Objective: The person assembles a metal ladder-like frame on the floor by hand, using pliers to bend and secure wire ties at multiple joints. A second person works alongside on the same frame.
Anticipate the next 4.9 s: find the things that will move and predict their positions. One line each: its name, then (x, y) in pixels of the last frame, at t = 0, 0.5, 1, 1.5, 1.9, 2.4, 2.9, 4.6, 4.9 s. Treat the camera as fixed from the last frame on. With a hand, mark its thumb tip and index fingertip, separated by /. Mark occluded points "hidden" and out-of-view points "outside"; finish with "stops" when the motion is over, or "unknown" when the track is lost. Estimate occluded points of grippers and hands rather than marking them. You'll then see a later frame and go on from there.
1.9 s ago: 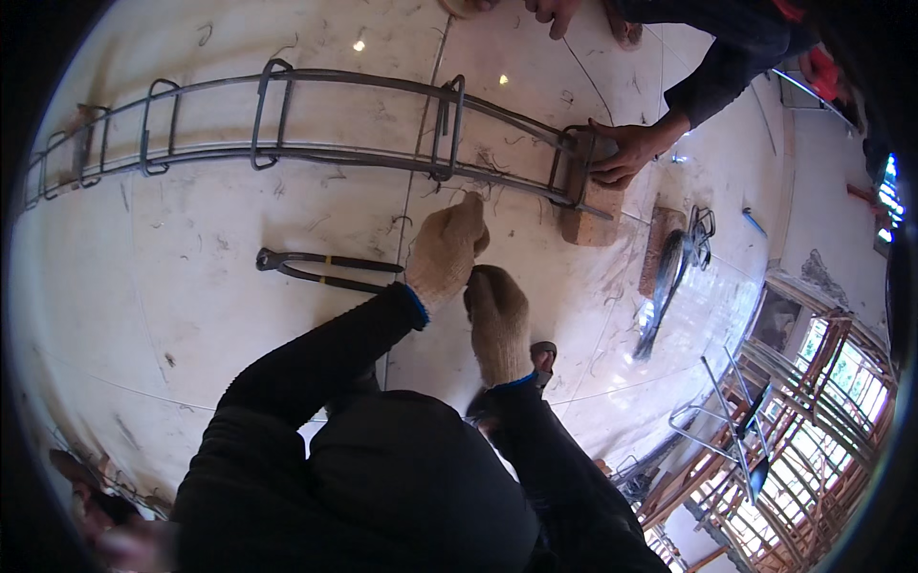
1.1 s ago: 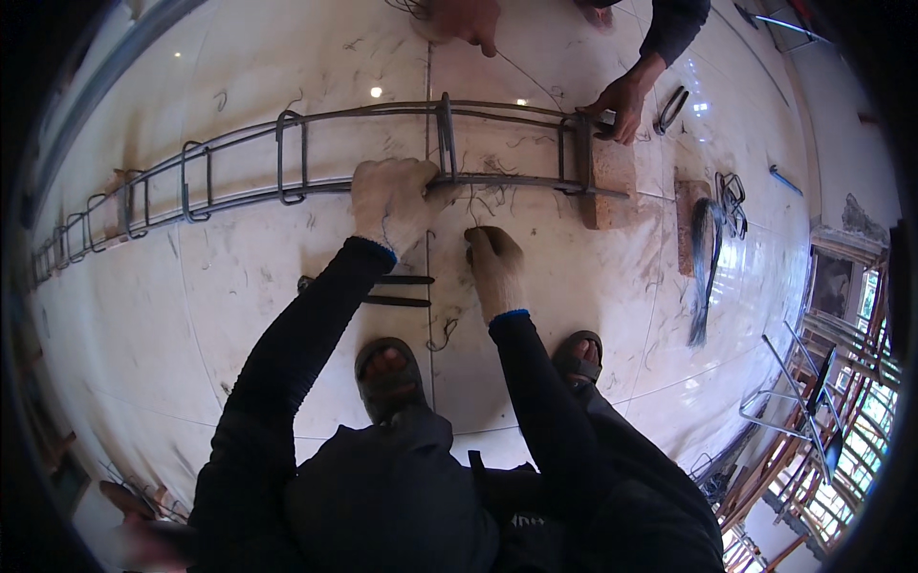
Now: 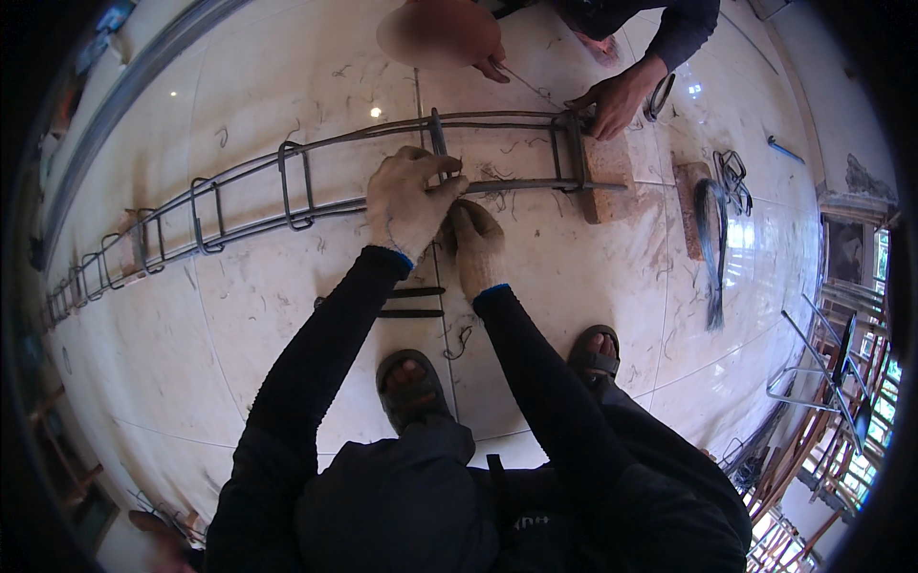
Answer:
thin tie wire: (459, 202) (452, 204) (424, 204) (434, 192) (446, 193) (442, 196) hidden (451, 203) (447, 203)
left hand: (458, 185)/(451, 163) (452, 191)/(448, 182) (437, 201)/(449, 189) (441, 188)/(446, 184) (437, 178)/(434, 172) (438, 178)/(435, 188) (447, 182)/(434, 192) (444, 228)/(438, 201) (443, 222)/(440, 198)
right hand: (458, 209)/(448, 205) (452, 211)/(439, 222) (437, 219)/(429, 226) (456, 193)/(462, 184) (465, 189)/(469, 182) (459, 186)/(456, 185) (461, 205)/(483, 179) (460, 191)/(455, 181) (456, 192)/(448, 179)

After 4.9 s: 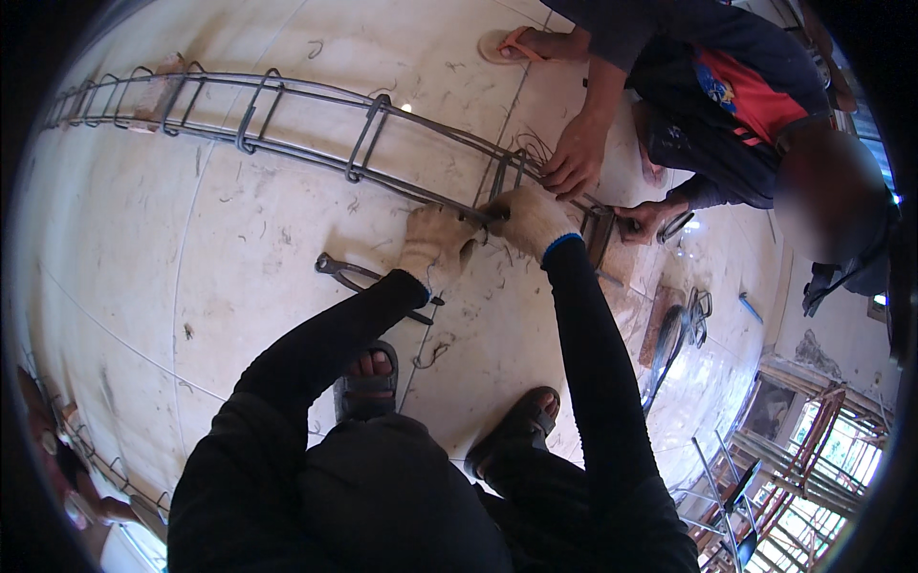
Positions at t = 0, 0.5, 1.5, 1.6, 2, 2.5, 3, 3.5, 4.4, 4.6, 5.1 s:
thin tie wire: (480, 229) (483, 230) (488, 233) (486, 237) (477, 242) (467, 246) (493, 237) (495, 240) (493, 234) (497, 230) (504, 240)
left hand: (467, 243)/(476, 222) (479, 243)/(476, 219) (484, 251)/(475, 249) (480, 263)/(471, 262) (457, 263)/(455, 261) (454, 263)/(450, 261) (497, 240)/(487, 236) (488, 227)/(477, 246) (491, 267)/(494, 253) (493, 237)/(502, 240) (485, 223)/(487, 233)
right hand: (495, 224)/(491, 210) (496, 224)/(487, 209) (509, 232)/(537, 203) (511, 239)/(541, 213) (500, 236)/(534, 226) (495, 215)/(505, 219) (499, 235)/(504, 219) (519, 267)/(520, 247) (509, 244)/(499, 248) (513, 242)/(504, 247) (525, 257)/(520, 255)

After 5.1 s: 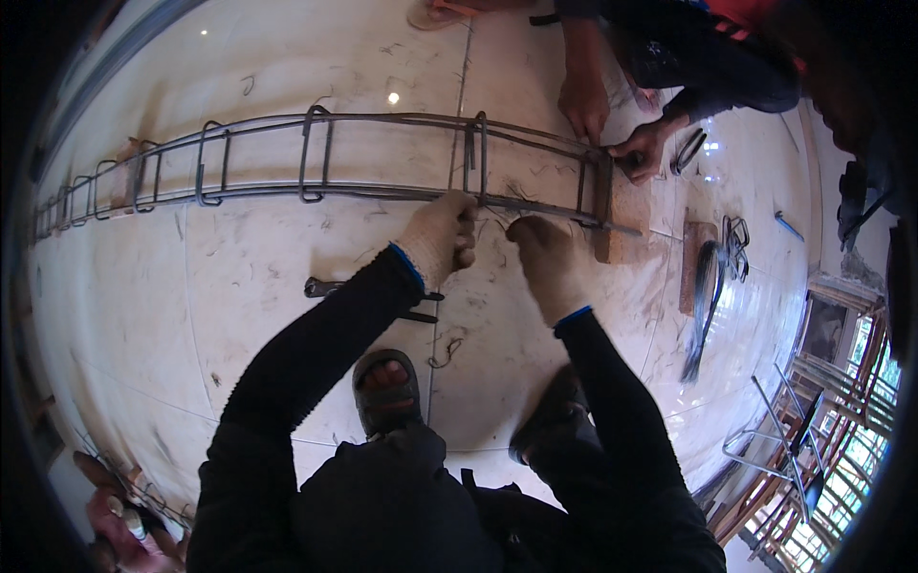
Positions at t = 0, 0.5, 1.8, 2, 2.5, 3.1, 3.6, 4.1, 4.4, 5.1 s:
black long-handled pincer pliers: (367, 298) (367, 298) (367, 298) (367, 298) (367, 298) (413, 329) (511, 311) (499, 290) (505, 291) (496, 284)
thin tie wire: (492, 215) (463, 225) (463, 219) (463, 217) (459, 226) (459, 226) (468, 225) stops
left hand: (465, 203)/(469, 213) (450, 191)/(453, 218) (472, 240)/(477, 237) (448, 214)/(457, 231) (399, 206)/(400, 209) (363, 225)/(377, 218) (447, 258)/(447, 261) stops
right hand: (517, 228)/(513, 227) (456, 247)/(453, 246) (471, 208)/(475, 196) (483, 206)/(484, 199) (448, 251)/(459, 238) (452, 354)/(436, 346) (532, 371)/(500, 323) (515, 334)/(485, 284) (513, 320)/(488, 281) (507, 318)/(481, 276)

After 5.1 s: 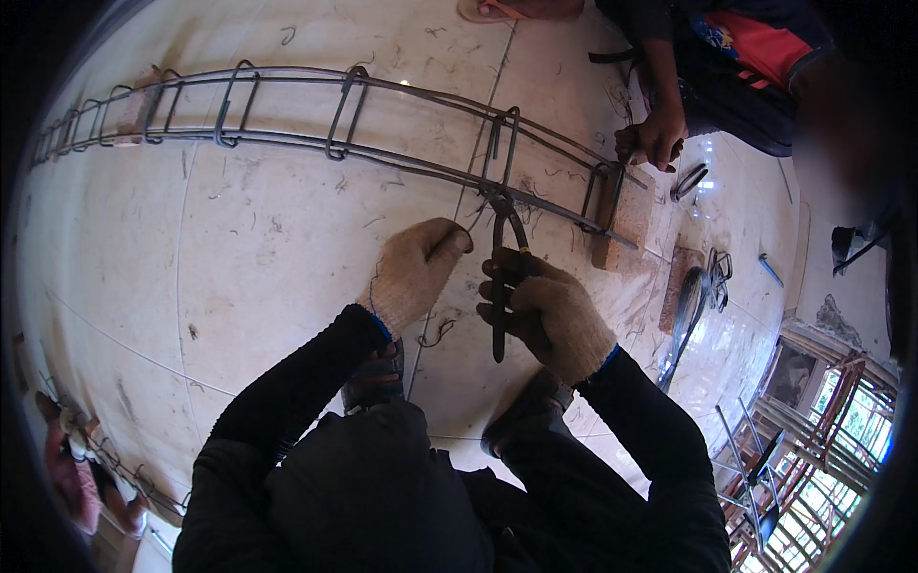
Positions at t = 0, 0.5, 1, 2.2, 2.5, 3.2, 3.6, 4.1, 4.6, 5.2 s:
black long-handled pincer pliers: (509, 266) (498, 261) (483, 254) (489, 254) (495, 263) (491, 257) (500, 259) stops
thin tie wire: (479, 213) (488, 214) (497, 210) (499, 201) (500, 204) (495, 205) (502, 206) stops
left hand: (460, 236)/(457, 242) (470, 244)/(468, 249) (482, 245)/(481, 253) (518, 243)/(538, 260) (531, 259)/(524, 275) (485, 210)/(500, 212) (520, 222)/(506, 241) (517, 226)/(505, 238) (488, 229)/(492, 225) (470, 223)/(485, 224)
right hand: (517, 300)/(494, 258) (499, 294)/(486, 265) (507, 300)/(489, 269) (523, 282)/(504, 285) (493, 294)/(487, 318) (524, 293)/(506, 299) (505, 309)/(487, 308) (500, 319)/(530, 300) (520, 322)/(545, 268) (496, 295)/(506, 286)

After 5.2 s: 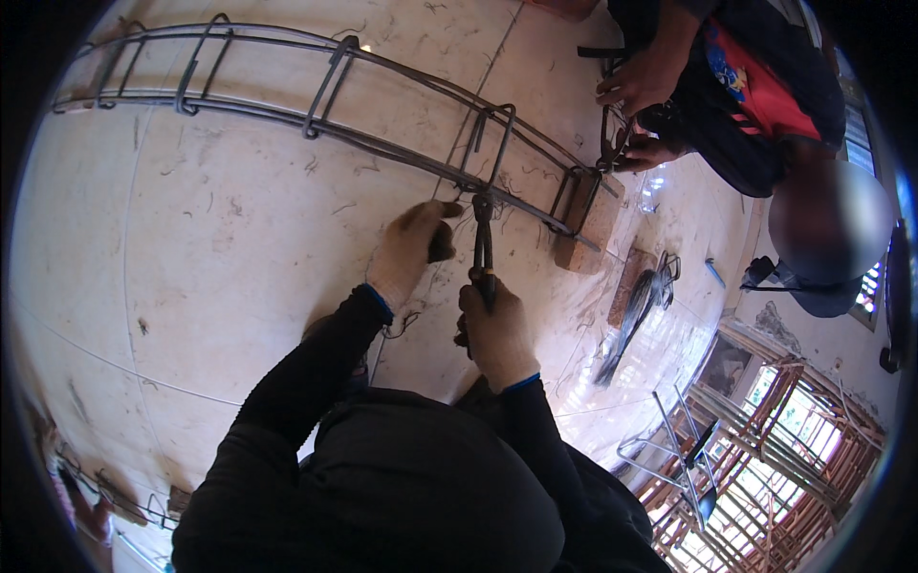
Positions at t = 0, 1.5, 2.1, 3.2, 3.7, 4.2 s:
black long-handled pincer pliers: (483, 266) (488, 271) (486, 268) (471, 271) (411, 292) (392, 288)
left hand: (444, 217)/(457, 217) (508, 240)/(503, 259) (508, 248)/(510, 266) (492, 261)/(470, 271) (433, 278)/(421, 283) (411, 280)/(410, 287)
right hand: (466, 291)/(473, 281) (475, 327)/(468, 325) (468, 331)/(508, 306) (450, 331)/(440, 319) (430, 331)/(444, 312) (440, 253)/(467, 232)

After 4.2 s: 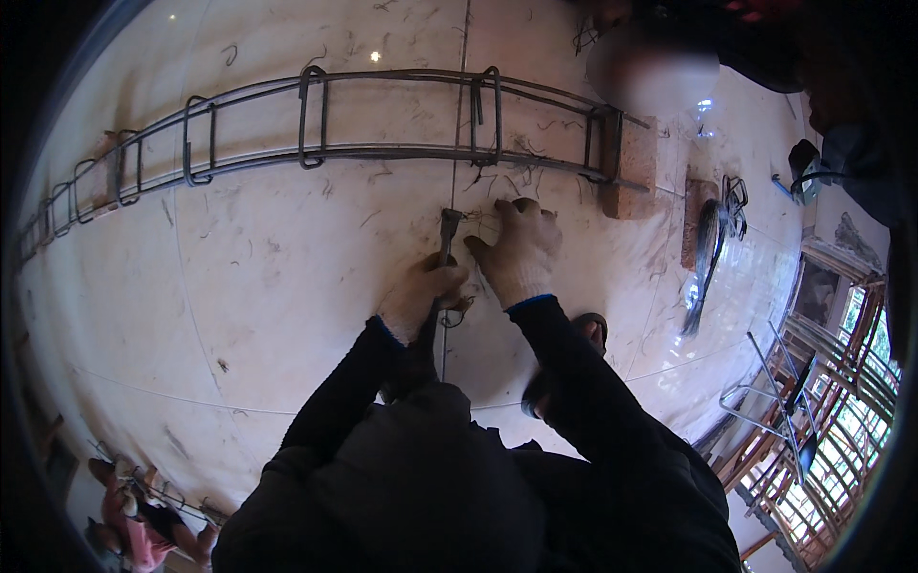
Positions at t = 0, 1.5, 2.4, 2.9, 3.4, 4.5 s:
black long-handled pincer pliers: (440, 279) (527, 273) stops
thin tie wire: hidden (570, 281) (454, 223) (381, 217) (357, 312) (354, 288)
left hand: (454, 268)/(457, 274) (563, 285)/(563, 265) (422, 193)/(427, 190) (398, 226)/(400, 222) (365, 332)/(360, 326) (332, 294)/(353, 297)
right hand: (478, 234)/(501, 205) (575, 293)/(563, 300) (477, 243)/(467, 246) (422, 252)/(410, 266) (337, 252)/(325, 250) (349, 273)/(361, 276)

